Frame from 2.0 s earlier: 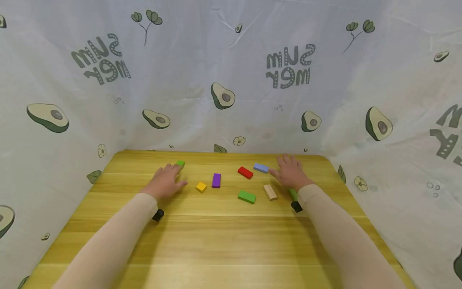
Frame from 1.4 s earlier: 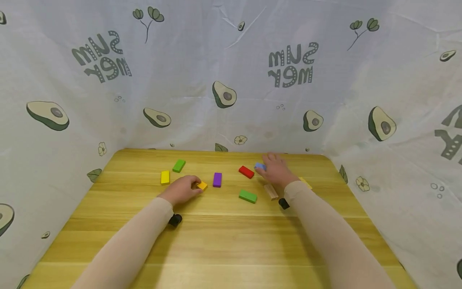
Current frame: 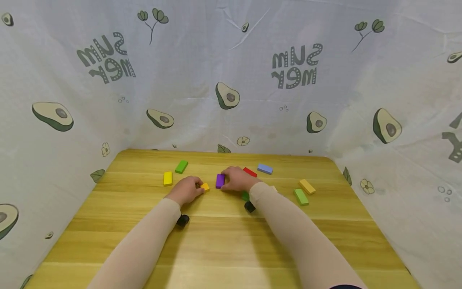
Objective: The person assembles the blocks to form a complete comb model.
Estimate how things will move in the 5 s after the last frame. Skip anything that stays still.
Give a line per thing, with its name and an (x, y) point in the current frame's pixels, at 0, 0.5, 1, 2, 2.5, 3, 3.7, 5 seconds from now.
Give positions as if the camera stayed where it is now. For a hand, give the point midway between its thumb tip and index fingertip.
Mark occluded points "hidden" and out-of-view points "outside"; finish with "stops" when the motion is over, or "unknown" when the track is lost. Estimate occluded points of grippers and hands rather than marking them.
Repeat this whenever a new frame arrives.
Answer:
purple rectangular block: (220, 181) (224, 172) stops
right hand: (229, 182) (233, 173) (233, 172) (237, 169) (250, 168) (260, 173) (257, 176) (258, 178)

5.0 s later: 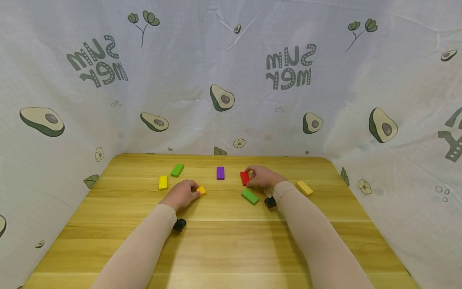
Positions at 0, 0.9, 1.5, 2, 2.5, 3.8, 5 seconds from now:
red rectangular block: (245, 178) (232, 179) (222, 184) stops
right hand: (254, 180) (240, 180) (231, 186) (230, 188) (230, 188) (228, 183) (256, 197)

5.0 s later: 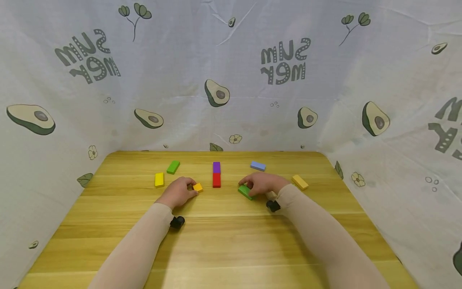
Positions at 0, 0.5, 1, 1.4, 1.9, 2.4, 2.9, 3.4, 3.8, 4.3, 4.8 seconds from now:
green rectangular block: (245, 192) (246, 192) (246, 191) (244, 191) (236, 189) (225, 190) (217, 194) stops
right hand: (253, 192) (255, 193) (256, 191) (255, 191) (246, 190) (235, 191) (227, 195) stops

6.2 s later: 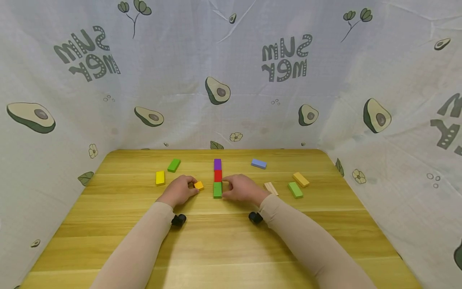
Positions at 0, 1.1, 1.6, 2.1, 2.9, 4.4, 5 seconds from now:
small orange square block: (199, 185) (199, 186) (199, 187) (199, 186) (199, 186) (215, 208) (216, 206)
left hand: (205, 189) (206, 188) (206, 189) (206, 188) (206, 189) (221, 210) (222, 209)
right hand: (230, 189) (275, 181) (285, 187) (287, 191) (280, 191) stops

